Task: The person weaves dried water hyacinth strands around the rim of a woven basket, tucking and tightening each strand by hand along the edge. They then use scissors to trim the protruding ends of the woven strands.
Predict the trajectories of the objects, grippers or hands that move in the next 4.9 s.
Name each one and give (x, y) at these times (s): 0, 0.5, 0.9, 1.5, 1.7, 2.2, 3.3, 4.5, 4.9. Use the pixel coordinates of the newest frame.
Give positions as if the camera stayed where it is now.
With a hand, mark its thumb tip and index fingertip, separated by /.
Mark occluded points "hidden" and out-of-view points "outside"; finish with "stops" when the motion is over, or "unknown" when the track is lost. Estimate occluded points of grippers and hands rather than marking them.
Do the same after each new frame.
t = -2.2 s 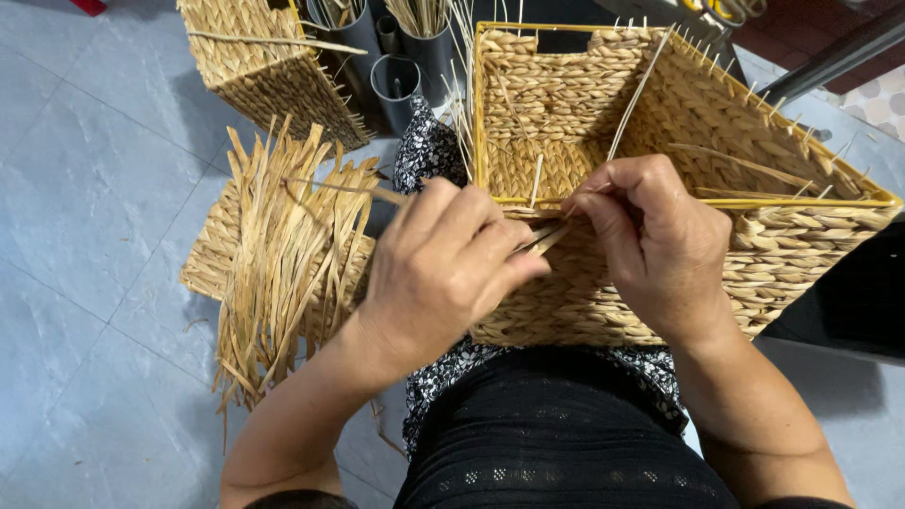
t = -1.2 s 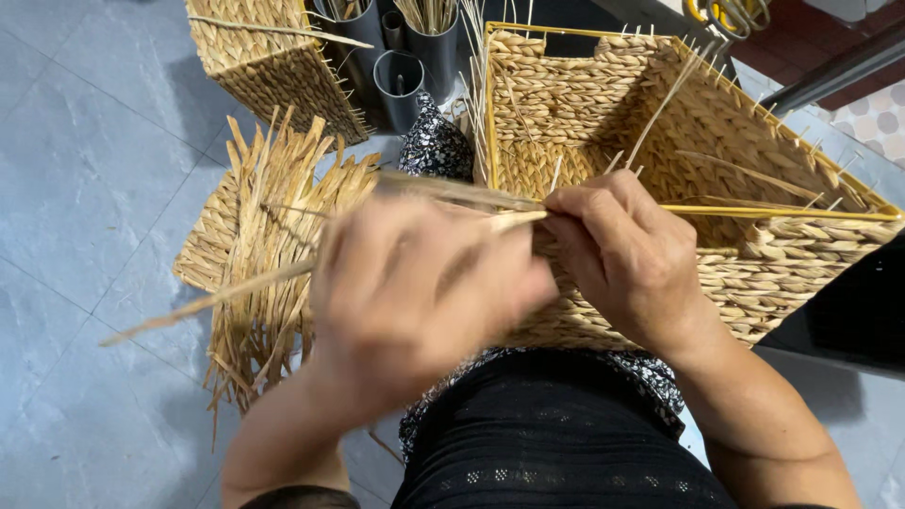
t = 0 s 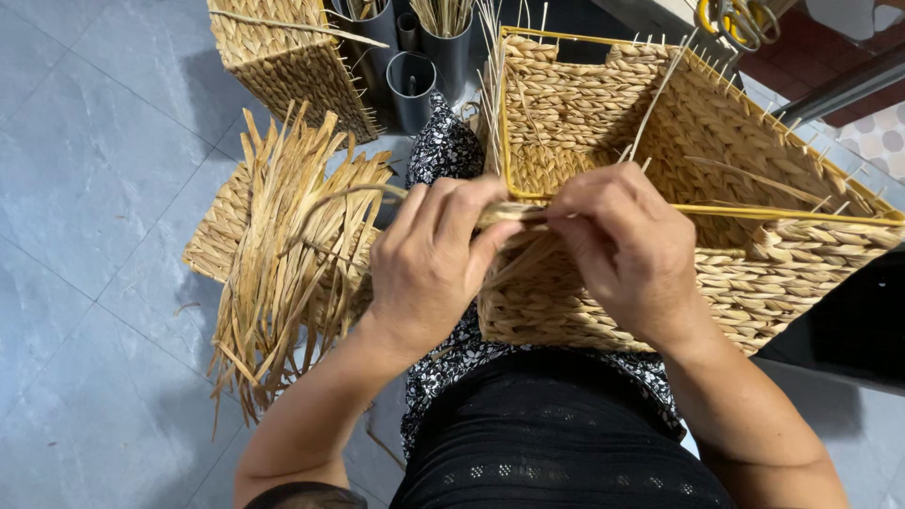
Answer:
dried water hyacinth weaving strands: (396, 194) (428, 208) (432, 213) (419, 217) (355, 229) (409, 213) (393, 174) (418, 298) (394, 271)
left hand: (526, 221)/(500, 179) (526, 267)/(510, 243) (499, 255)/(508, 243) (536, 252)/(525, 223) (524, 221)/(510, 201) (524, 272)/(485, 256) (519, 197)/(529, 173) stops
right hand: (557, 213)/(562, 200) (560, 201)/(573, 195) (558, 202)/(570, 192) (562, 206)/(571, 195) (572, 192)/(578, 181) (535, 204)/(543, 186) (581, 229)/(551, 191) (555, 192)/(551, 186) (560, 214)/(549, 190)

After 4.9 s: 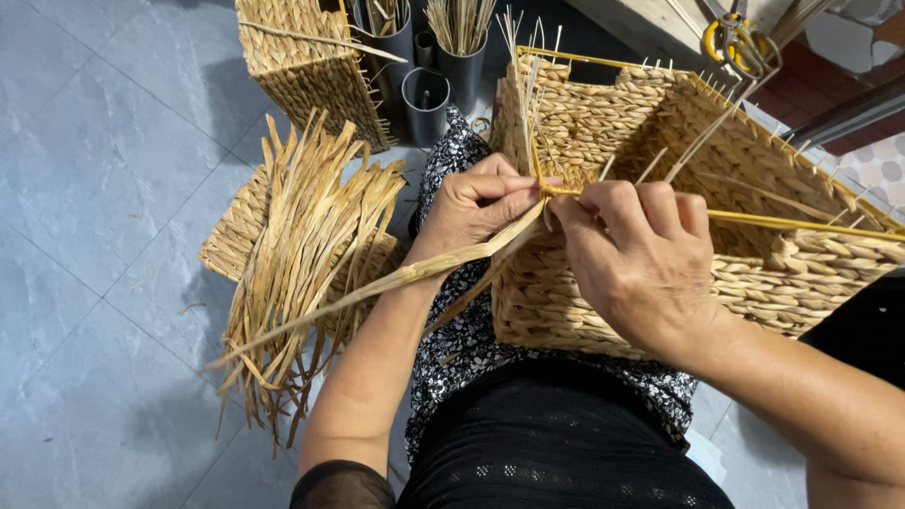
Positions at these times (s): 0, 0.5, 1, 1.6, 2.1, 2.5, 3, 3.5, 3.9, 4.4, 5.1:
dried water hyacinth weaving strands: (410, 273) (410, 275) (506, 356) (528, 354) (566, 340) (552, 327) (566, 342) (559, 345) (554, 347) (533, 332) (564, 233)
left hand: (537, 202)/(548, 187) (541, 204)/(547, 191) (537, 208)/(548, 190) (535, 201)/(538, 200) (520, 212)/(519, 205) (519, 208)/(519, 200) (518, 207)/(518, 203) (519, 202)/(510, 199) (526, 209)/(510, 195) (516, 199)/(506, 190) (443, 154)/(459, 160)
right hand: (574, 223)/(565, 199) (560, 233)/(564, 209) (562, 231)/(557, 220) (552, 232)/(554, 211) (560, 226)/(572, 216) (552, 219)/(567, 211) (560, 244)/(565, 224) (559, 243)/(568, 228) (571, 237)/(569, 227) (685, 262)/(677, 262) (695, 262)/(688, 264)

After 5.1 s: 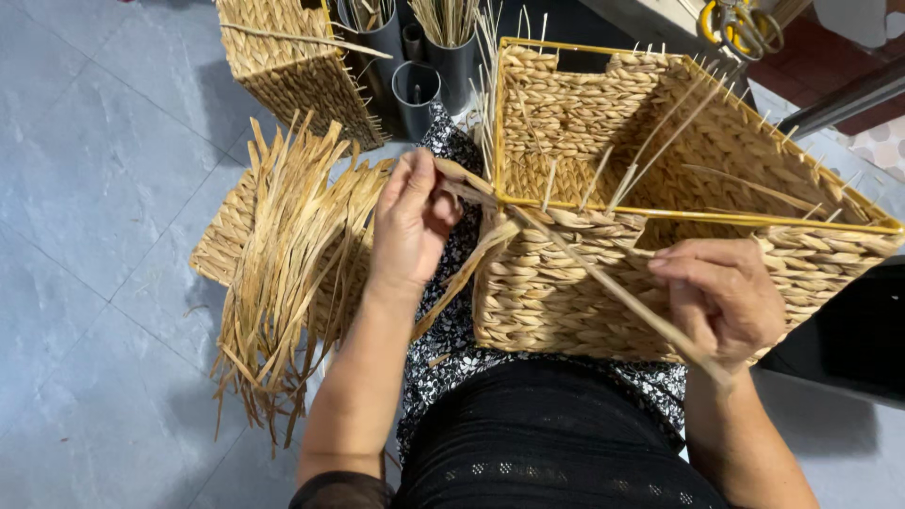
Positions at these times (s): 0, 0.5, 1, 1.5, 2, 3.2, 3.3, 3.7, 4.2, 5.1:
large woven basket with yellow wire rim: (651, 209) (649, 208) (648, 211) (648, 211) (643, 208) (648, 209) (656, 210) (722, 185) (669, 182) (612, 171)
dried water hyacinth weaving strands: (544, 233) (443, 191) (331, 194) (335, 185) (427, 198) (493, 211) (502, 207) (717, 59) (813, 112) (683, 183)
left hand: (417, 156)/(435, 161) (380, 162)/(394, 147) (215, 177)/(227, 147) (361, 228)/(384, 222) (494, 259)/(481, 228) (503, 196)/(499, 198) (512, 199)/(515, 199) (489, 90)/(491, 74) (458, 61)/(459, 70) (439, 143)/(418, 127)
right hand: (680, 260)/(671, 263) (687, 256)/(674, 263) (694, 258)/(700, 246) (642, 222)/(673, 170) (552, 222)/(542, 169) (497, 209)/(522, 179) (502, 206)/(530, 188) outside outside (836, 181)/(853, 158)

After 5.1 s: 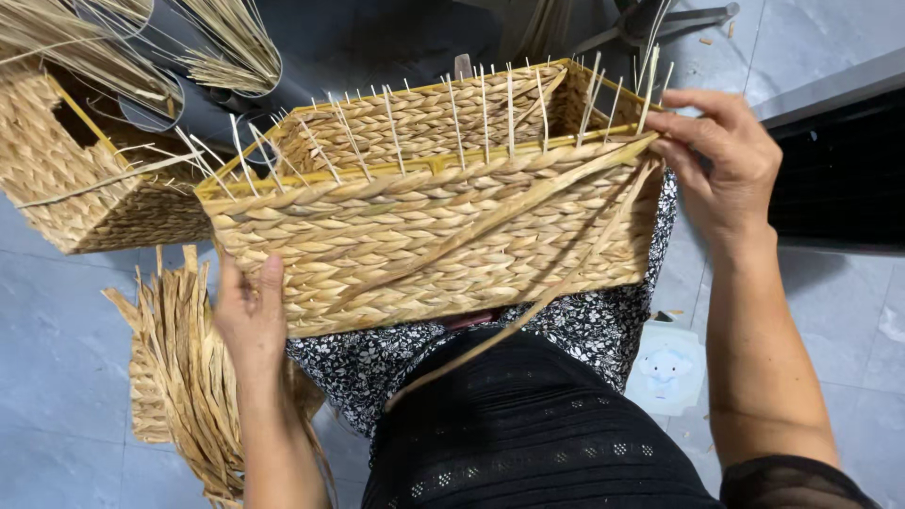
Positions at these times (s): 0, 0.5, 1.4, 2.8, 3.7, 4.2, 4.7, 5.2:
dried water hyacinth weaving strands: (509, 209) (494, 180) (478, 176) (478, 189) (483, 111) (438, 31) (553, 157) (444, 177)
left hand: (270, 261)/(245, 249) (548, 318)/(554, 313) (603, 145)/(614, 108) (643, 169)/(633, 133) (622, 152)/(599, 136) (623, 149)/(624, 137) (556, 151)/(539, 137) (570, 160)/(583, 140)
right hand: (656, 143)/(659, 120) (643, 124)/(648, 113) (646, 123)/(633, 108) (630, 99)/(640, 93) (608, 114)/(621, 96) (616, 106)/(618, 94) (604, 110)/(618, 103) (604, 114)/(617, 96)

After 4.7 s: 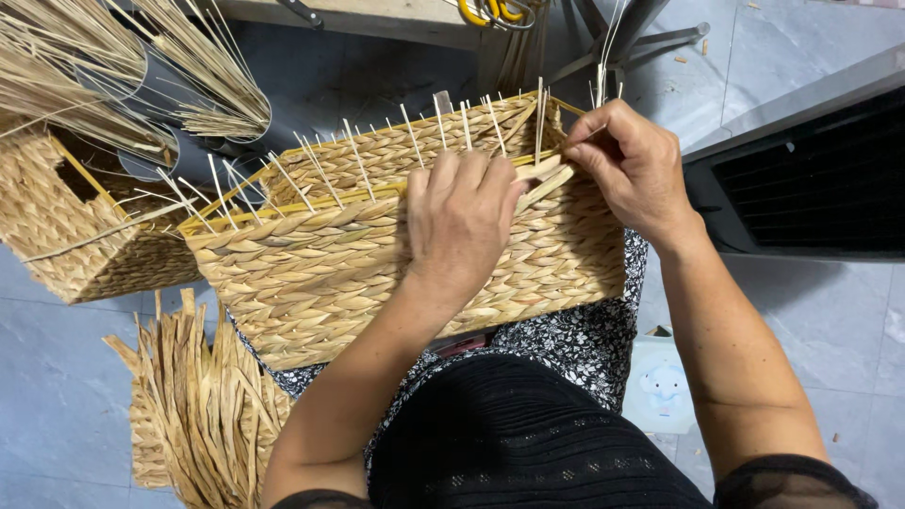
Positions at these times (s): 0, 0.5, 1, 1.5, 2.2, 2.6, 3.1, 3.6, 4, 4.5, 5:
dried water hyacinth weaving strands: (523, 191) (420, 216) (386, 242) (326, 157) (566, 62) (402, 196) (478, 200) (393, 204) (500, 160) (522, 73) (398, 180)
left hand: (524, 187)/(506, 175) (539, 193)/(548, 176) (528, 166)/(515, 158) (538, 158)/(540, 155) (556, 153)/(550, 151) (500, 181)/(478, 159) (458, 207)/(448, 197) (496, 193)/(500, 174) (522, 195)/(492, 179) (519, 153)/(515, 155) (476, 179)/(456, 156)
right hand: (568, 145)/(580, 138) (569, 148)/(578, 132) (544, 170)/(545, 150) (554, 150)/(563, 134) (564, 137)/(568, 131) (547, 162)/(543, 148) (546, 156)/(557, 148) (578, 137)/(573, 132) (524, 162)/(526, 147) (537, 149)/(542, 138) (526, 159)/(522, 152)

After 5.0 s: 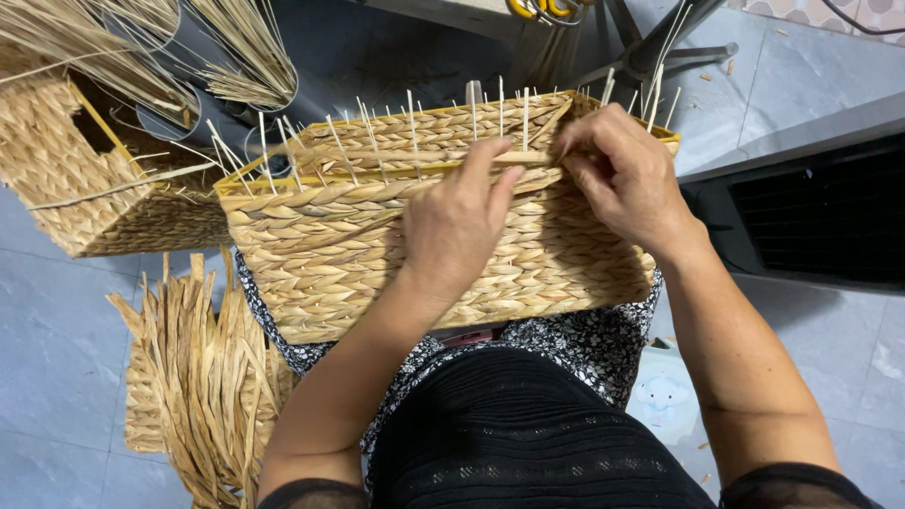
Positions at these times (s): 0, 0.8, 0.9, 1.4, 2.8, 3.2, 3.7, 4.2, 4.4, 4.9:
dried water hyacinth weaving strands: (438, 163) (392, 209) (405, 205) (385, 205) (487, 179) (485, 189) (369, 205) (388, 101) (440, 78) (398, 182)
left hand: (518, 170)/(501, 144) (514, 204)/(499, 182) (522, 202)/(520, 182) (518, 177)/(520, 162) (485, 174)/(467, 158) (471, 192)/(456, 189) (485, 188)/(495, 167) (507, 169)/(491, 172) (502, 155)/(509, 147) (503, 194)/(510, 164)
right hand: (570, 155)/(569, 147) (568, 147)/(583, 138) (568, 150)/(581, 138) (545, 180)/(540, 151) (534, 166)/(539, 154) (536, 157)/(548, 149) (544, 162)/(542, 151) (518, 156)/(524, 147) (527, 155)/(531, 145) (516, 151)/(518, 143)

